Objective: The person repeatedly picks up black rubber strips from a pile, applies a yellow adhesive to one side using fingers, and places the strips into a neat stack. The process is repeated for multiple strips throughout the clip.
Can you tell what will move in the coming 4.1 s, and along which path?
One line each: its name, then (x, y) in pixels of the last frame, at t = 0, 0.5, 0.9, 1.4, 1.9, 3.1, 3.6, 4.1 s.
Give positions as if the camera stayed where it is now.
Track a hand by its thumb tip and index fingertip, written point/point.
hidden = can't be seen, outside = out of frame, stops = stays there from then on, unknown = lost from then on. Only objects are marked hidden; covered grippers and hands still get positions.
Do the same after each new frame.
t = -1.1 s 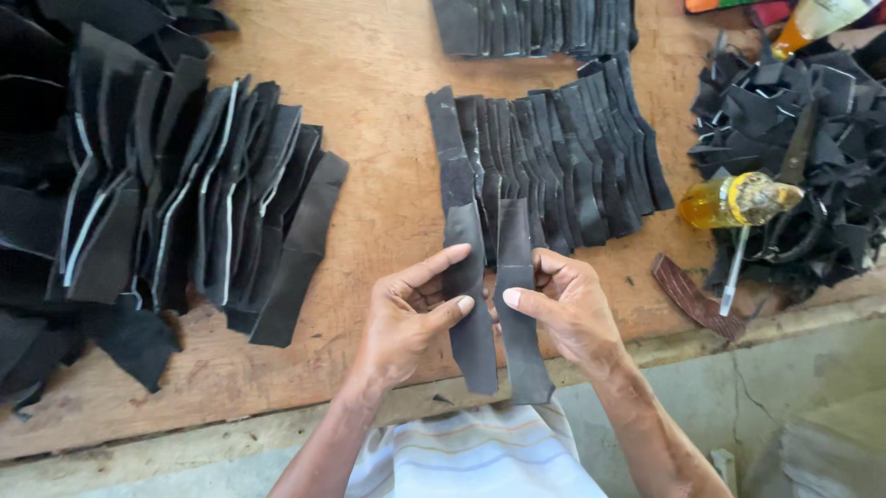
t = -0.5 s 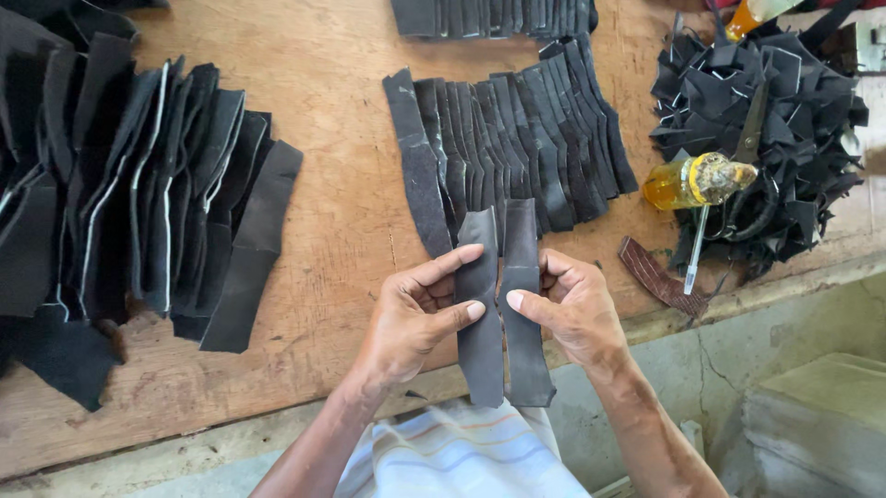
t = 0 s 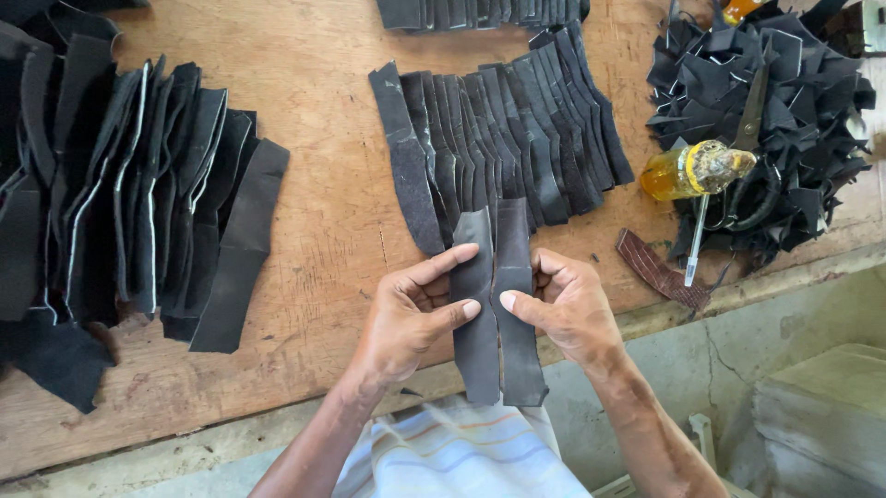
left hand: (477, 309)/(475, 249) (476, 309)/(474, 250) (474, 309)/(472, 249) (472, 309)/(470, 250) (468, 298)/(430, 215) (466, 312)/(471, 275) stops

